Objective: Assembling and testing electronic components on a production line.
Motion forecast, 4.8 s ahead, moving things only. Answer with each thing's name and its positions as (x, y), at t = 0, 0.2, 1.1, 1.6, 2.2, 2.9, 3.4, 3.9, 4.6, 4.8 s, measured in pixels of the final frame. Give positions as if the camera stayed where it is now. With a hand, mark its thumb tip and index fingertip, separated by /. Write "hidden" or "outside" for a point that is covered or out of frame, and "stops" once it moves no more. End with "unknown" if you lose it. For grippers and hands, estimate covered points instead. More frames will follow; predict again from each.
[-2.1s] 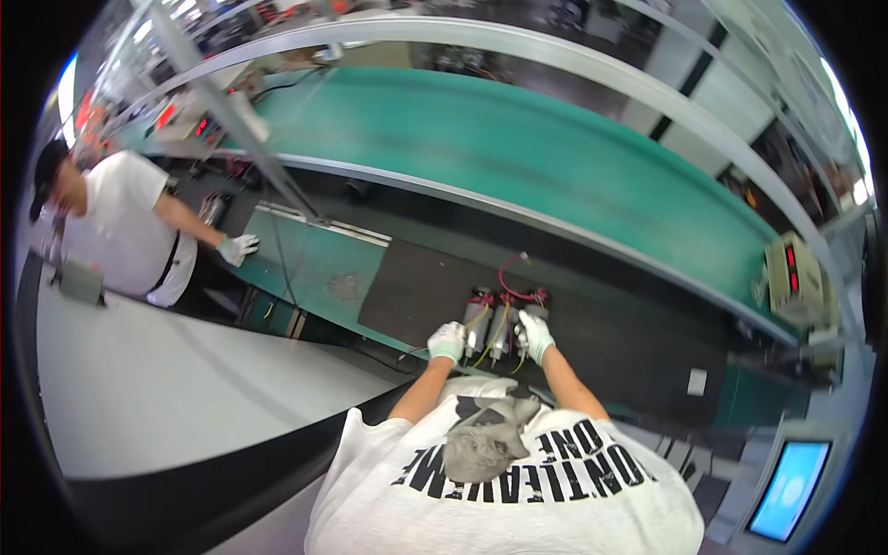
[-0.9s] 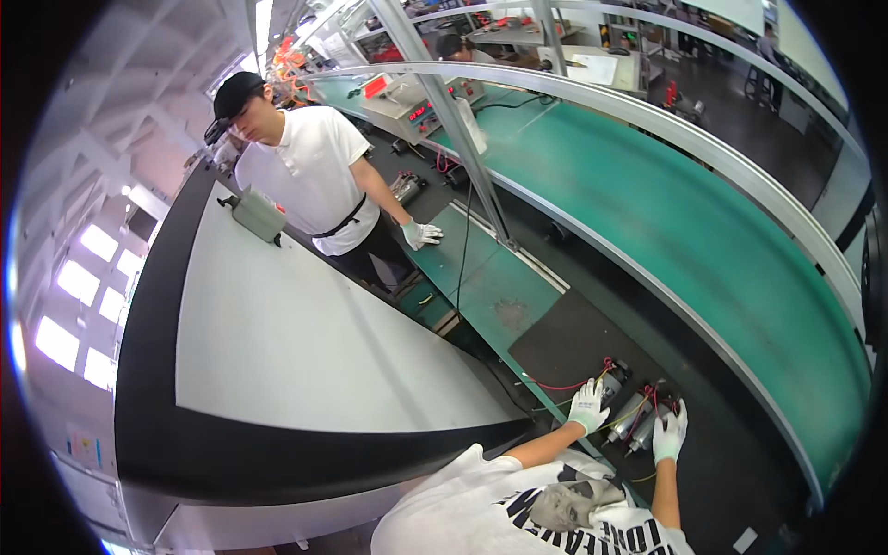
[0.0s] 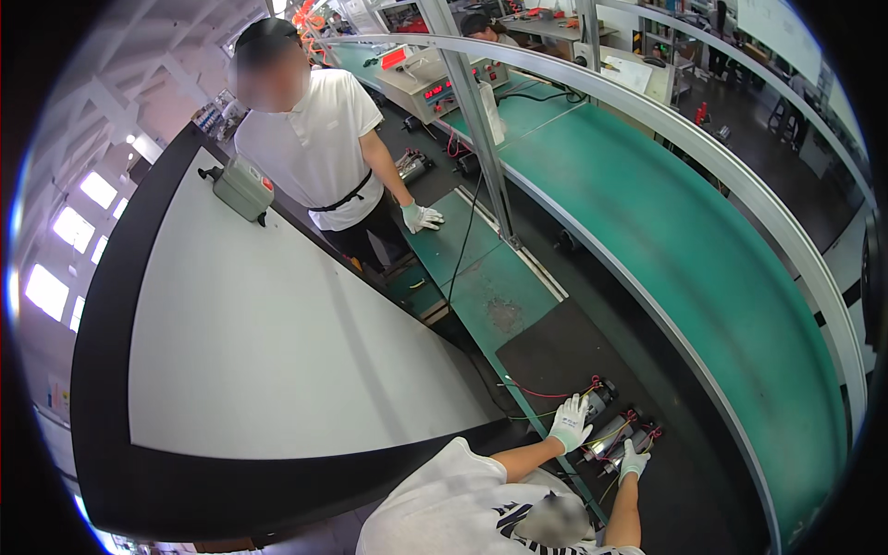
silver cylindrical motor with red and yellow wires: (634, 445) (635, 445) (640, 454) (639, 454) (631, 447) (643, 476) (643, 476) (643, 476) hidden hidden
left hand: (588, 425)/(583, 394) (588, 425)/(582, 394) (594, 411)/(582, 391) (599, 408)/(584, 391) (590, 406)/(576, 395) (567, 403)/(569, 386) (679, 459)/(694, 450) outside outside outside
right hand: (625, 439)/(648, 451) (624, 441)/(649, 454) (631, 475)/(661, 454) (629, 475)/(660, 456) (628, 464)/(652, 450) outside (705, 548)/(697, 553) outside outside outside

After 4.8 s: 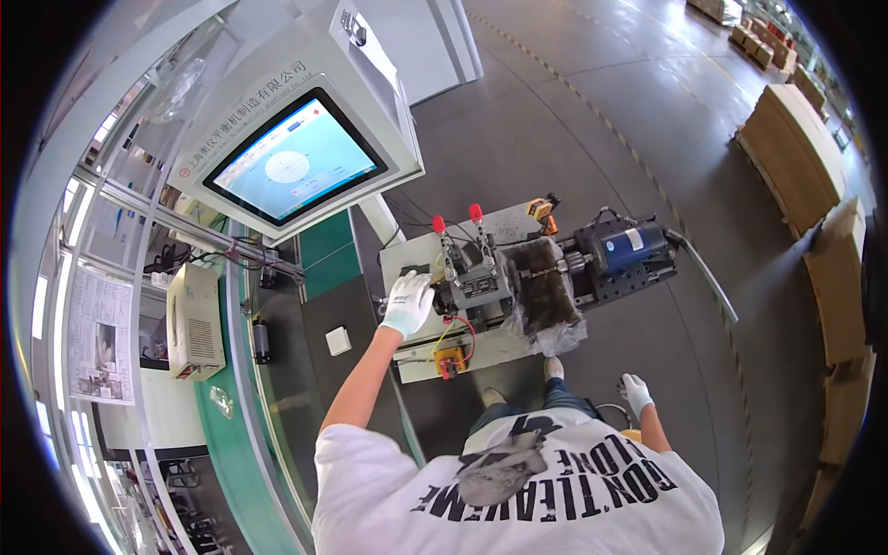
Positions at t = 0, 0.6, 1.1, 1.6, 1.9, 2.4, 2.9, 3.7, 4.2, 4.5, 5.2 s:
long metal drill feed lever: (709, 277) (709, 277) (709, 277) (705, 269) (699, 283) (701, 283) (694, 291) (708, 281) stops
left hand: (430, 292)/(429, 276) (432, 281)/(438, 290) (412, 280)/(417, 280) (401, 280)/(409, 282) (414, 296)/(417, 305) (406, 279)/(419, 285) (400, 280)/(409, 282) (365, 324)/(354, 319) (352, 353)/(342, 345) (426, 410)/(415, 403) (408, 517)/(389, 518)
right hand: (623, 376)/(620, 378) (612, 445)/(608, 454) (716, 343)/(735, 338) (713, 305)/(718, 307) (707, 326)/(712, 334) (704, 324)/(709, 332) (685, 336)/(689, 343) (616, 489)/(629, 483) (633, 410)/(642, 406) (579, 372)/(582, 368) (534, 403)/(538, 401)

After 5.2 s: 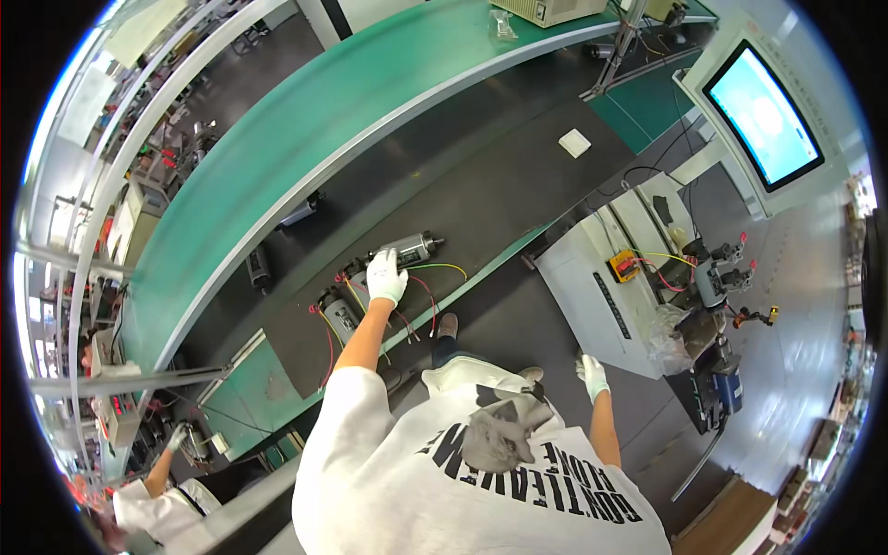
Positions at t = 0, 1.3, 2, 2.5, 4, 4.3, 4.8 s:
silver cylindrical motor with red and yellow wires: (407, 251) (413, 222) stops
grey cylindrical motor with red and yellow wires: (708, 279) (708, 279) (708, 279) (708, 279) (688, 264) (689, 266) (674, 263)
long metal drill feed lever: (698, 465) (698, 465) (698, 465) (698, 465) (698, 465) (701, 466) (678, 467)
left hand: (405, 269)/(393, 248) (410, 300)/(387, 289) (477, 194)/(470, 174) (578, 164)/(578, 148) (671, 218)/(664, 217) (667, 204)/(662, 207) (656, 199)/(639, 199)
right hand: (583, 354)/(578, 355) (622, 264)/(609, 274) (611, 273)/(598, 282) (606, 282)/(595, 287) (603, 425)/(593, 429) (675, 477)/(677, 484) (655, 487)/(648, 494)

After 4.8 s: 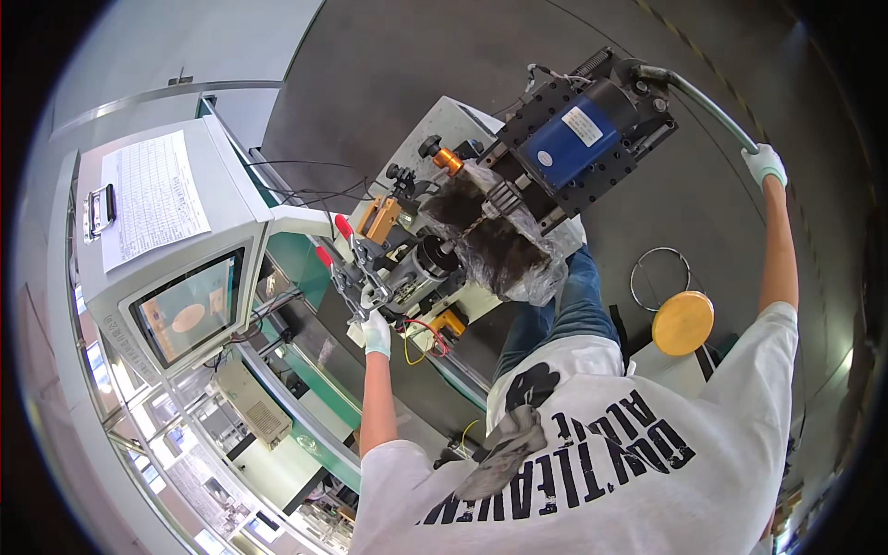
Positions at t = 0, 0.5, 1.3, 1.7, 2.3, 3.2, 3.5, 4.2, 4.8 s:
silver cylindrical motor with red and yellow wires: (462, 457) (462, 457) (462, 457) (462, 457) (462, 457) (462, 457) (462, 457) (465, 436) (438, 411)
grey cylindrical motor with red and yellow wires: (413, 276) (419, 276) (405, 283) (400, 283) (397, 307) stops
long metal drill feed lever: (716, 112) (714, 134) (710, 126) (707, 121) (724, 119) stops
left hand: (360, 297)/(372, 295) (377, 277)/(383, 278) (352, 288)/(374, 286) (346, 283)/(363, 282) (364, 326)/(358, 324) (447, 399)/(429, 396) (482, 448)/(467, 455) (483, 434)/(464, 438) (453, 411)/(433, 412)
right hand: (743, 149)/(752, 153) (735, 182)/(745, 190) (727, 158)/(741, 165) (731, 167)/(747, 166) (648, 376)/(666, 373) (562, 297)/(568, 268) (619, 320)/(606, 311) (656, 355)/(655, 356) (519, 344)/(531, 326)

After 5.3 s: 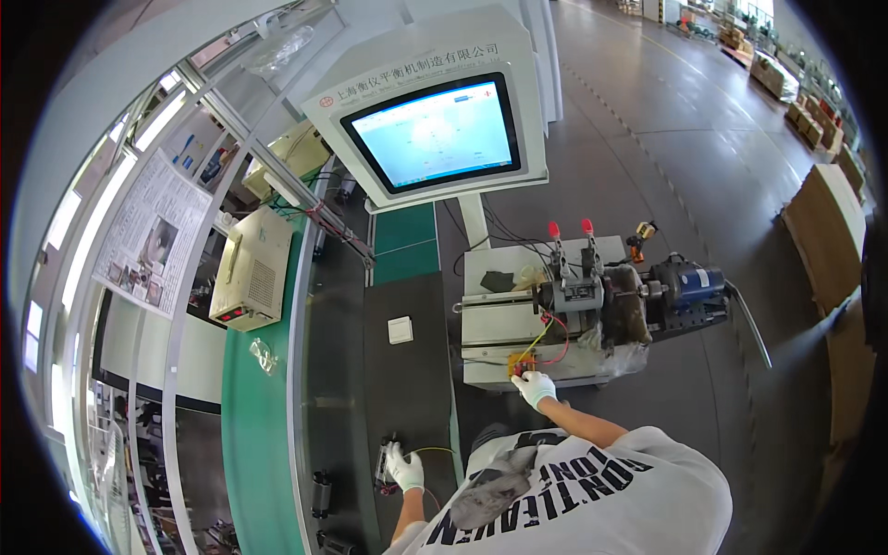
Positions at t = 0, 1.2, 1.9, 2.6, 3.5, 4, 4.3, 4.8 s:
grey cylindrical motor with red and yellow wires: (574, 294) (574, 294) (574, 294) (575, 289) (572, 293) (583, 296) (577, 293) (431, 341)
left hand: (412, 452)/(396, 443) (524, 381)/(530, 365) (527, 243)/(526, 231) (519, 290)/(518, 278) (527, 313)/(530, 298) (575, 313)/(580, 291) (568, 314)/(567, 278) (445, 359)/(429, 339)
right hand: (513, 376)/(522, 384) (526, 383)/(533, 389) (570, 209)/(574, 208) (655, 325)/(653, 333) (614, 306)/(615, 300) (609, 305)/(614, 305) (616, 313)/(619, 313) (625, 361)/(627, 363)

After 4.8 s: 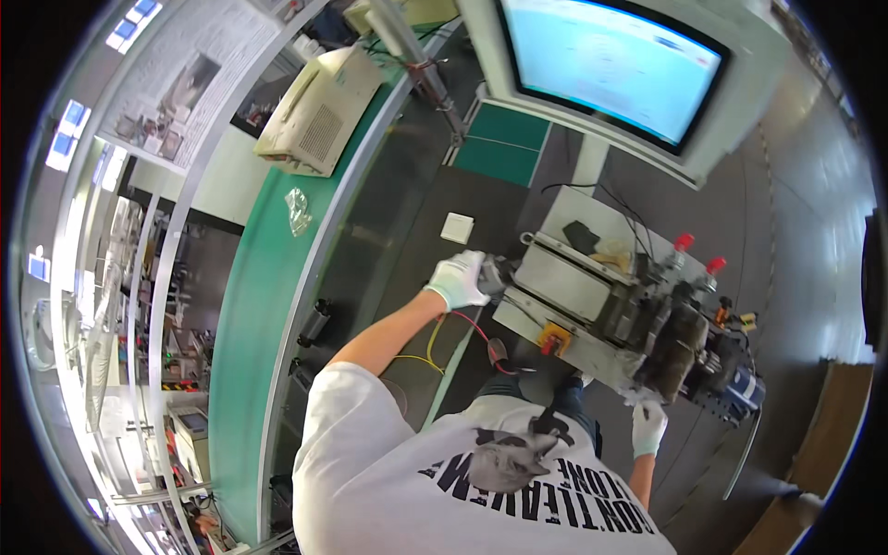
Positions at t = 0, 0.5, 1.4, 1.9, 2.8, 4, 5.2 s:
silver cylindrical motor with red and yellow wires: hidden (382, 344) (389, 351) (393, 352) (631, 315) (643, 314) (643, 314)
grey cylindrical motor with red and yellow wires: (481, 275) (364, 242) hidden hidden hidden hidden (367, 204)
left hand: (486, 294)/(481, 263) (379, 257)/(370, 244) (399, 358)/(395, 334) (386, 384)/(377, 361) (584, 307)/(607, 280) (571, 314)/(570, 282) (491, 349)/(495, 344)
right hand: (640, 404)/(640, 407) (491, 360)/(498, 362) (403, 333)/(410, 337) (396, 332)/(418, 336) (666, 323)/(664, 330) (674, 195)/(662, 207) (506, 343)/(505, 347)

